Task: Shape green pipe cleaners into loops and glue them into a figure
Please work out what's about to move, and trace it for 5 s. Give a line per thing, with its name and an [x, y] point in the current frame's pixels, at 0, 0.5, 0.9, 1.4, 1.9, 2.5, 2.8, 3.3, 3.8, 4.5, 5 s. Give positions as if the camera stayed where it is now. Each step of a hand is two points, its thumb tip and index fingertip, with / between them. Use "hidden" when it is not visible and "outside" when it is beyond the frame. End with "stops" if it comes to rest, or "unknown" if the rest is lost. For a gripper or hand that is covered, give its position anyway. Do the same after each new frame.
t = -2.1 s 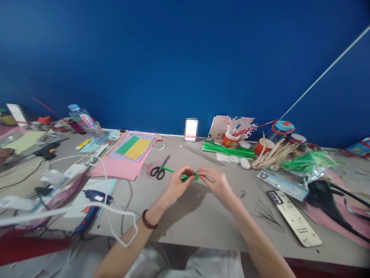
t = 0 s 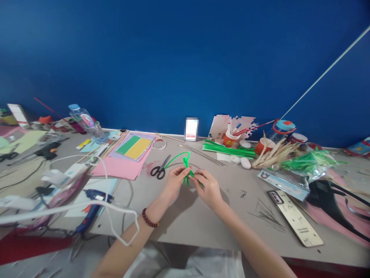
knotted green pipe cleaner figure: [187, 165] [187, 165] [184, 165] [189, 168] [195, 173] [194, 176] [195, 174] [195, 177] [195, 174] [200, 174] [198, 170]
left hand: [190, 170]/[190, 169] [189, 170]/[189, 170] [185, 167]/[185, 168] [192, 172]/[191, 171] [192, 175]/[195, 174] [191, 175]/[197, 175] [193, 177]/[197, 175] [193, 180]/[195, 178] [190, 177]/[194, 176] [196, 177]/[199, 174] [195, 177]/[192, 173]
right hand: [195, 179]/[191, 181] [192, 183]/[188, 187] [190, 186]/[187, 191] [196, 178]/[194, 175] [202, 174]/[198, 172] [201, 175]/[197, 174] [202, 177]/[197, 175] [201, 177]/[197, 176] [202, 175]/[198, 172] [204, 173]/[201, 171] [199, 172]/[201, 166]

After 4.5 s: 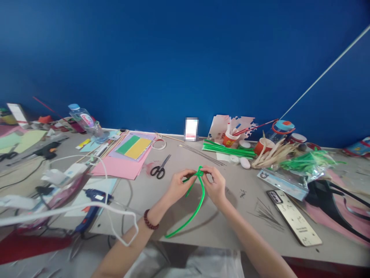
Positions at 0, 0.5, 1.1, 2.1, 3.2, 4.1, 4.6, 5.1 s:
left hand: [195, 177]/[198, 174] [194, 177]/[192, 173] [190, 175]/[193, 175] [185, 173]/[191, 173] unknown

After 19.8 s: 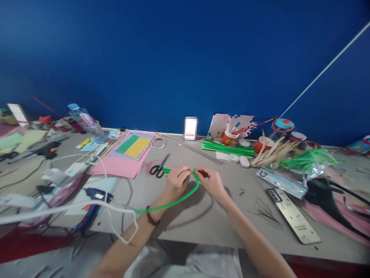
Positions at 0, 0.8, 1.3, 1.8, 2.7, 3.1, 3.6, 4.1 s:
right hand: [197, 172]/[194, 174] [198, 173]/[194, 175] [199, 173]/[195, 175] [199, 171]/[196, 175] [196, 172]/[196, 170] [200, 170]/[199, 168] [198, 170]/[197, 172] [196, 170]/[197, 173]

